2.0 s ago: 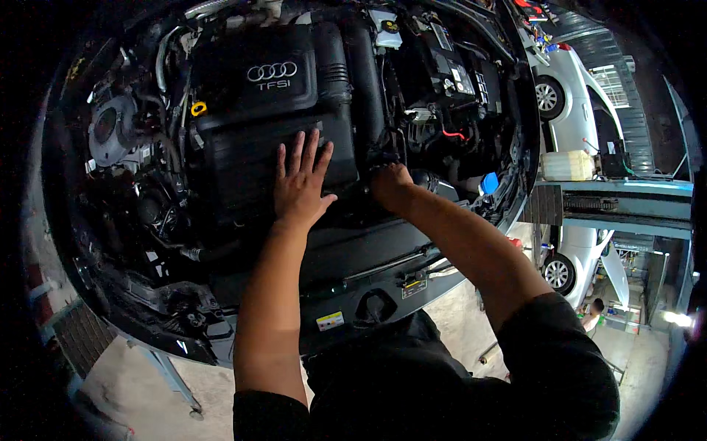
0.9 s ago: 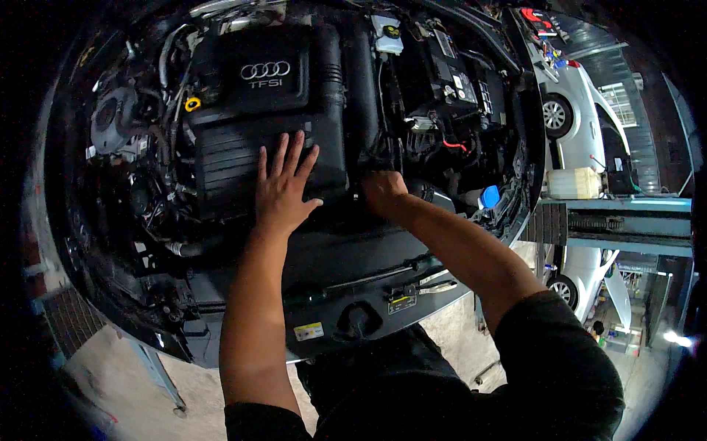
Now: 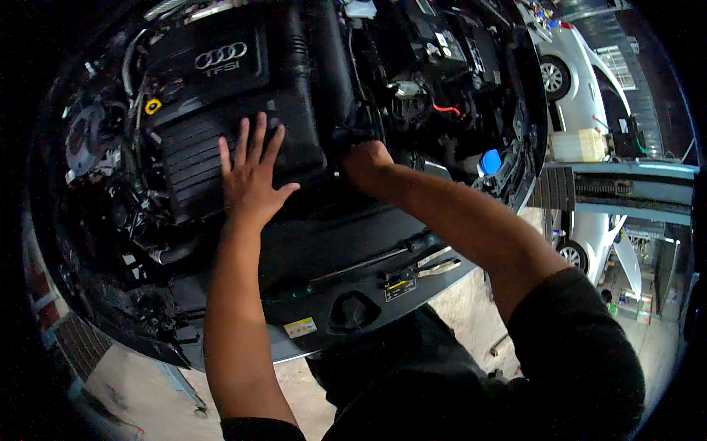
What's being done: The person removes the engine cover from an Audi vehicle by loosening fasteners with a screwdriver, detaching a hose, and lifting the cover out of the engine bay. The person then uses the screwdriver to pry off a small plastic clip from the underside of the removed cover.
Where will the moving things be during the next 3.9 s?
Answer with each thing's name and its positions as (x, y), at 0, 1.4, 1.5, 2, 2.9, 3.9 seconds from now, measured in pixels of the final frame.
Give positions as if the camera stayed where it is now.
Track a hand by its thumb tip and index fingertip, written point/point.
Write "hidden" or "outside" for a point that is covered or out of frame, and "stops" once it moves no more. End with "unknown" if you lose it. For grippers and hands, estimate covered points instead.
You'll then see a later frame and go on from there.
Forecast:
long screwdriver with dark green handle: (384, 256) (384, 256) (384, 256) (384, 256) (384, 256) (380, 224)
left hand: (290, 186)/(282, 124) (286, 179)/(281, 122) (287, 180)/(281, 124) (290, 182)/(282, 123) (337, 284)/(331, 268) (361, 181)/(358, 183)
right hand: (353, 177)/(356, 170) (353, 172)/(353, 168) (353, 169)/(352, 165) (353, 172)/(351, 168) (433, 249)/(428, 232) (413, 283)/(422, 262)

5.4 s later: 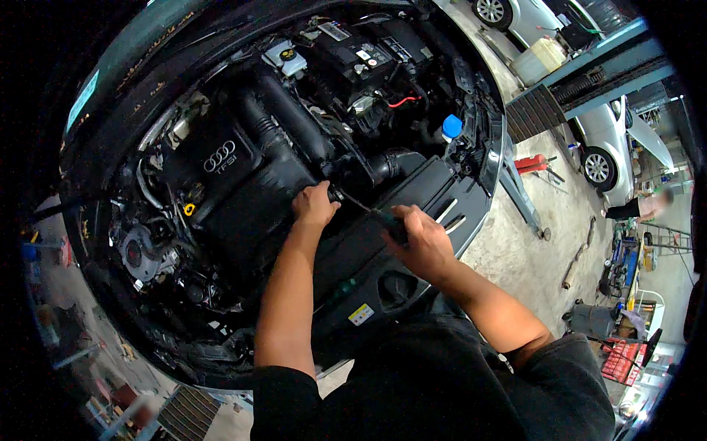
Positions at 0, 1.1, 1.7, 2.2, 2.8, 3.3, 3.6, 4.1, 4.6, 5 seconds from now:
long screwdriver with dark green handle: (369, 211) (370, 212) (371, 215) (370, 214) (418, 213) (420, 222) stops
left hand: (334, 204)/(325, 181) (330, 210)/(322, 183) (328, 209)/(323, 185) (328, 208)/(322, 184) (327, 215)/(321, 196) (331, 233)/(323, 227) (345, 218)/(337, 216) (356, 209)/(352, 218) (377, 201)/(365, 206) (375, 198)/(367, 206)
right hand: (385, 235)/(396, 209) (385, 245)/(387, 225) (392, 253)/(385, 232) (394, 251)/(391, 229) (465, 196)/(468, 186) (434, 191)/(439, 173) (446, 184)/(446, 162) (364, 172)/(352, 167) (347, 190)/(341, 183) (345, 193)/(331, 193)

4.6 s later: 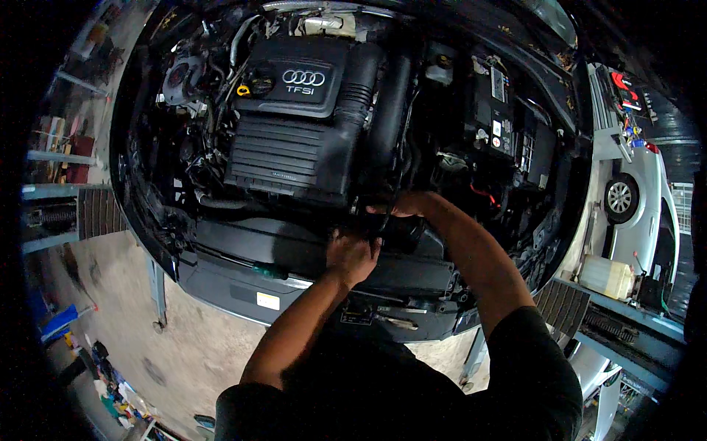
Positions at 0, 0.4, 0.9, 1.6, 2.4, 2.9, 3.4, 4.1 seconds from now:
left hand: (376, 244)/(366, 236) (378, 240)/(366, 238) (373, 242)/(361, 232) (375, 238)/(366, 236) (378, 242)/(370, 241) (380, 243)/(374, 242) (318, 258)/(324, 243) (228, 168)/(222, 155)
right hand: (366, 211)/(372, 198) (362, 211)/(355, 198) (361, 215)/(359, 197) (353, 210)/(351, 191) (363, 206)/(365, 204) (381, 204)/(390, 202) (430, 274)/(450, 253) unknown

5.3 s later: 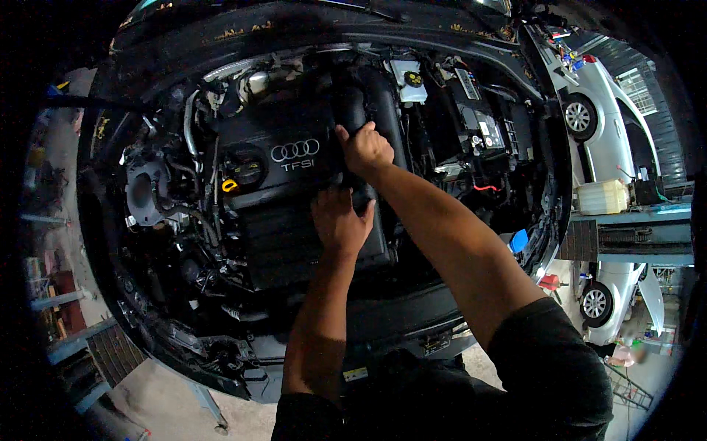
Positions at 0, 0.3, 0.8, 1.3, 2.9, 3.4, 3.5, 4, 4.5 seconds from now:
long screwdriver with dark green handle: (429, 326) (429, 326) (429, 326) (429, 326) (434, 343) (446, 339) (465, 327) (475, 290) (463, 305)
metal hose clamp pliers: (456, 334) (456, 334) (456, 334) (456, 334) (467, 303) (532, 312) (544, 314) (532, 324) (514, 300)
left hand: (369, 201)/(349, 187) (370, 201)/(349, 189) (375, 198)/(352, 189) (370, 197)/(351, 188) (427, 359)/(435, 351) (441, 341)/(444, 337) (462, 327)/(461, 324) (470, 298)/(471, 291) (462, 286)/(461, 272)
right hand: (337, 127)/(369, 133) (338, 124)/(368, 131) (344, 122)/(374, 127) (339, 121)/(371, 125) (468, 325)/(471, 315) (519, 330)/(524, 323) (530, 332)/(534, 327) (521, 342)/(523, 340) (507, 327)/(510, 318)

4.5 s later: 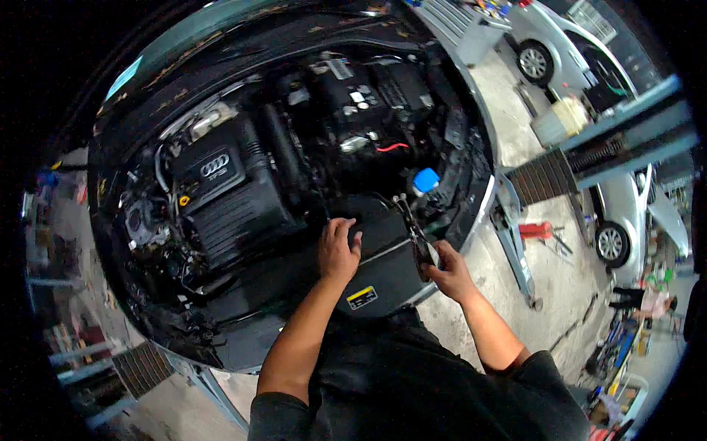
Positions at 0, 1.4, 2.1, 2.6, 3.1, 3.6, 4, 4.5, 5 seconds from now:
metal hose clamp pliers: (418, 235) (290, 173) (285, 165) (282, 159) (275, 157) (276, 153) stops
left hand: (358, 234)/(352, 220) (305, 169)/(314, 168) (292, 157)/(301, 160) (291, 159)/(299, 153) (286, 154)/(300, 152) (287, 153)/(298, 150) (288, 153)/(298, 149) (296, 153)/(298, 148) (292, 168)/(291, 166)
right hand: (424, 266)/(426, 256) (317, 183)/(329, 180) (308, 172)/(326, 177) (300, 167)/(311, 162) (296, 166)/(309, 160) (308, 159)/(309, 156) (301, 156)/(314, 153) (312, 160)/(330, 155) (307, 162)/(327, 151)

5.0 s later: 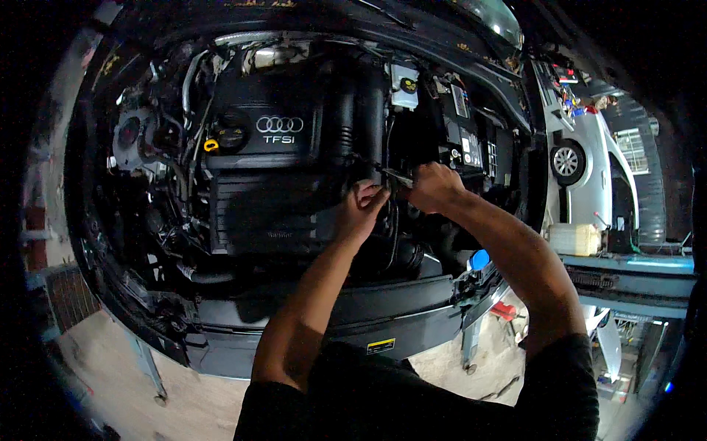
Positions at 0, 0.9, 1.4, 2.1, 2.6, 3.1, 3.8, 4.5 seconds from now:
metal hose clamp pliers: (400, 176) (387, 174) (385, 194) (392, 191) (393, 179) (384, 181) (383, 182) (378, 181)
black ribbed engine cover (air filter box): (277, 211) (277, 211) (277, 211) (277, 211) (277, 211) (277, 211) (254, 208) (252, 210)
left hand: (384, 189)/(377, 180) (308, 191)/(297, 171) (314, 189)/(299, 170) (315, 190)/(299, 170) (311, 190)/(296, 171) (285, 179)/(263, 166) (197, 186)/(187, 213) (197, 185)/(184, 219)
right hand: (403, 192)/(425, 189) (415, 191)/(418, 185) (404, 214)/(410, 211) (411, 205)/(414, 199) (411, 192)/(415, 186) (400, 199)/(398, 197) (403, 202)/(402, 198) (394, 199)/(393, 191)

